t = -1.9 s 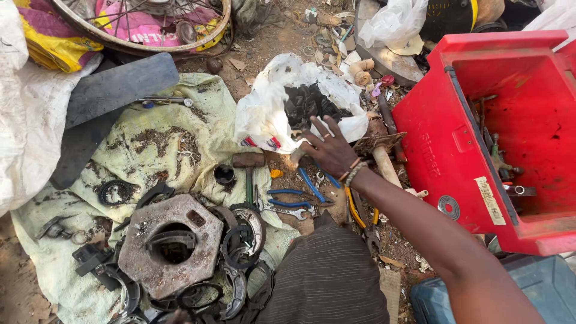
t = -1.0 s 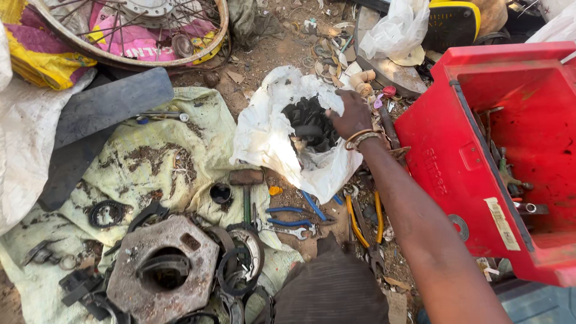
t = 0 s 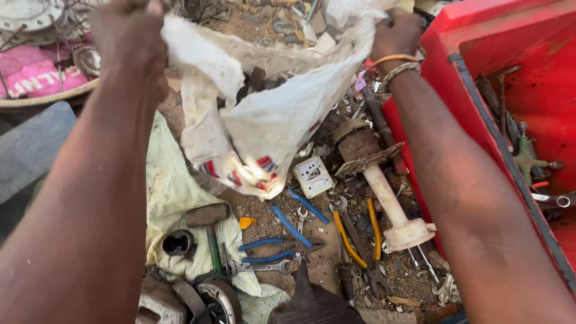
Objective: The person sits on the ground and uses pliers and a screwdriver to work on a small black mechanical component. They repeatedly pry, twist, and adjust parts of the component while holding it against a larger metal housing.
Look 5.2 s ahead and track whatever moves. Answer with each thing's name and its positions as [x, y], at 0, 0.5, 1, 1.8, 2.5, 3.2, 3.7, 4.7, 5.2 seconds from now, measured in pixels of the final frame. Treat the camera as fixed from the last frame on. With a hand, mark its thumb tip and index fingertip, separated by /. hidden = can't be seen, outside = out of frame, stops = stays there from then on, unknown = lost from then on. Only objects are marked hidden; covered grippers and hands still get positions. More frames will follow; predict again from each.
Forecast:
white plastic bag of scrap: [261, 103] [274, 115] [280, 133] [272, 169] stops
curved metal brake shoe: [223, 297] [223, 297] [223, 297] [232, 290] [284, 196] hidden hidden hidden hidden
curved metal brake shoe: outside outside outside outside outside outside outside [246, 323] [287, 123]
thin black ring: outside outside outside outside outside outside hidden hidden [320, 214]
left hand: [164, 21]/[169, 28] [188, 84]/[181, 71] [170, 128]/[166, 125] outside outside outside outside outside outside
right hand: [376, 21]/[376, 17] [303, 155]/[298, 139] [375, 201]/[361, 191] [228, 306]/[234, 244] [292, 211]/[293, 171] [237, 304]/[250, 266] [274, 276]/[270, 260] outside/[231, 292] [284, 183]/[270, 133]

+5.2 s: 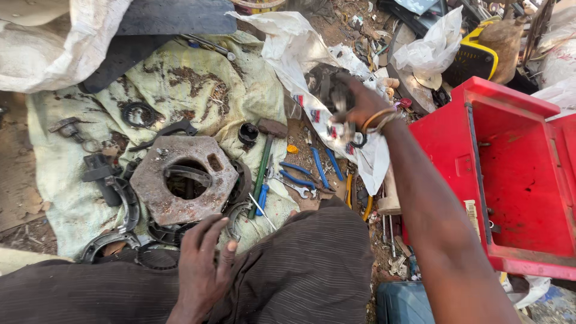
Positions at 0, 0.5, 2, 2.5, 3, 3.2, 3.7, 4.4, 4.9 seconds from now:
curved metal brake shoe: [234, 219] [234, 219] [255, 225] [340, 102] [303, 117] hidden hidden hidden hidden
curved metal brake shoe: [129, 203] [129, 203] [129, 203] [129, 203] [129, 203] [129, 203] [129, 203] [120, 195] [126, 178]
thin black ring: [184, 244] [184, 244] [184, 244] [184, 244] [184, 244] [184, 244] [176, 241] [273, 141] hidden
left hand: [231, 242]/[223, 221] [228, 233]/[224, 221] outside unknown
right hand: [331, 118]/[337, 83] [348, 158]/[352, 145] [261, 222]/[252, 190] [342, 119]/[357, 96] [269, 150]/[275, 139] [248, 168]/[254, 158] [193, 222]/[186, 216] [288, 149]/[288, 139] [253, 194]/[256, 166]

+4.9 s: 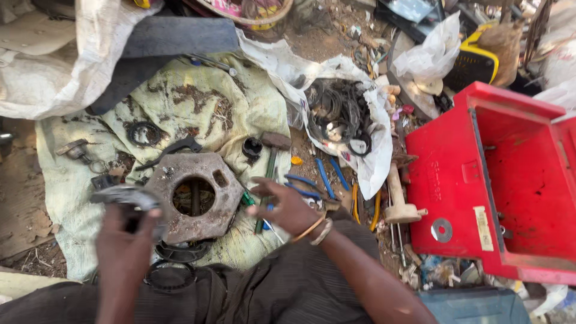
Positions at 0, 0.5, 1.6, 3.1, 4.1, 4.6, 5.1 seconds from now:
curved metal brake shoe: [131, 198] [318, 91] hidden hidden hidden hidden hidden
curved metal brake shoe: [102, 271] [102, 271] [113, 257] hidden hidden hidden hidden
black metal piston: [252, 148] [252, 148] [252, 148] [252, 148] [252, 148] [249, 148] [253, 177]
green-handled screwdriver: [251, 202] [251, 202] [251, 202] [256, 208] [296, 197] [294, 211] [294, 211]
left hand: [161, 213]/[145, 203] [116, 263]/[91, 244] [116, 269]/[94, 256] outside [202, 310]/[182, 298] [214, 309]/[209, 306] [123, 274]/[117, 270]
right hand: [257, 207]/[259, 178] [306, 104]/[335, 78] [300, 210]/[293, 195] [275, 227]/[276, 217] [326, 174]/[331, 166] [248, 157]/[245, 125] [244, 184]/[257, 155]

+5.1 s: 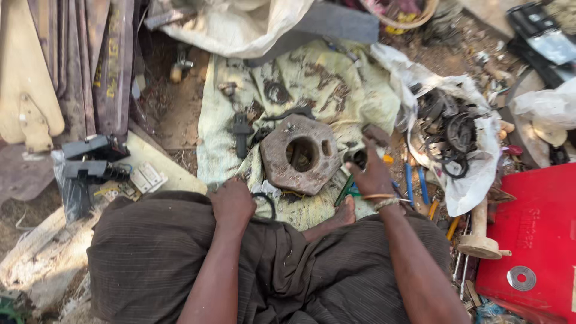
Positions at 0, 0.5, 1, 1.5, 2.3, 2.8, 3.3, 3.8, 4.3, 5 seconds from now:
ridged black ring: [261, 207] [309, 216] [443, 161] hidden hidden hidden hidden hidden hidden hidden
black metal piston: [357, 160] [331, 220] [338, 224] [347, 228] [314, 200] [315, 205] [313, 203] [325, 213] [322, 214] [313, 213]
left hand: [246, 192]/[241, 188] [309, 218]/[308, 200] [309, 217]/[308, 190] [338, 251]/[342, 205] [306, 209]/[314, 195] [290, 205]/[313, 204] [289, 203]/[313, 200] [304, 207]/[310, 197] [306, 204]/[325, 207] [292, 194]/[321, 208]
right hand: [349, 163]/[366, 144] [323, 224]/[325, 216] [421, 168]/[431, 159] [378, 197]/[341, 186] [340, 222]/[327, 200] [306, 240]/[332, 198] [300, 235]/[330, 197] [341, 218]/[330, 206] [356, 214]/[316, 233] [343, 209]/[309, 213]

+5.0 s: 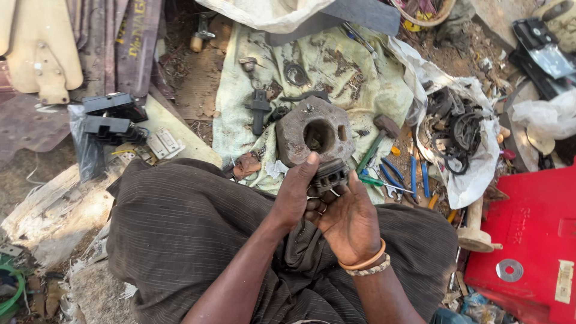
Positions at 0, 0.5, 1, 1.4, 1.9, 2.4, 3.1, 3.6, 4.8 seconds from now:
black metal piston: [328, 177] [324, 173] [339, 170] [220, 41] hidden hidden hidden hidden hidden
small metal valve part: [248, 63] [248, 63] [248, 63] [248, 63] [248, 63] [248, 63] [248, 63] [238, 57] [245, 147]
round black seal: [295, 74] [295, 74] [295, 74] [295, 74] [295, 74] [295, 74] [295, 74] [295, 74] [285, 65]
left hand: [310, 156]/[334, 174] [321, 174]/[330, 153] [304, 157]/[310, 138] [155, 131]/[150, 117] [149, 119]/[160, 111] [228, 117]/[229, 113] [237, 81]/[219, 80] [244, 63]/[240, 53] [257, 144]/[256, 138]
right hand: [359, 175]/[323, 178] [355, 172]/[324, 173] [349, 170]/[330, 168] [201, 76]/[231, 36] [294, 148]/[299, 138] [336, 198]/[335, 189] [322, 189]/[323, 181] [322, 181]/[324, 180] [283, 82]/[287, 40]

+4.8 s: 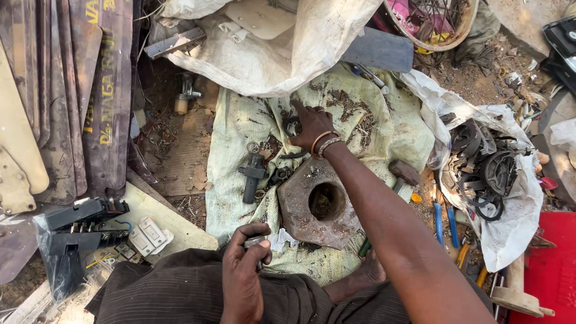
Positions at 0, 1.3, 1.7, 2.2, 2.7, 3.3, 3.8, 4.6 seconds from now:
small metal valve part: [256, 243] [260, 217] [292, 221] [302, 237] [301, 234] [308, 233] [305, 218] [310, 221]
green-handled hammer: [399, 183] [399, 183] [399, 183] [399, 183] [411, 195] [499, 183] [365, 257] [370, 250]
left hand: [268, 243]/[268, 230] [278, 216]/[262, 200] [300, 230]/[282, 212] [304, 242]/[292, 220] [302, 237]/[295, 215] [304, 238]/[297, 218] [296, 221]/[298, 208] [312, 226]/[301, 207]
right hand: [292, 144]/[294, 100] [219, 318]/[225, 267] [423, 217]/[428, 215] [373, 220]/[397, 211] [399, 209]/[399, 209] [483, 190]/[470, 201] [363, 280]/[357, 291] [372, 275]/[364, 287]

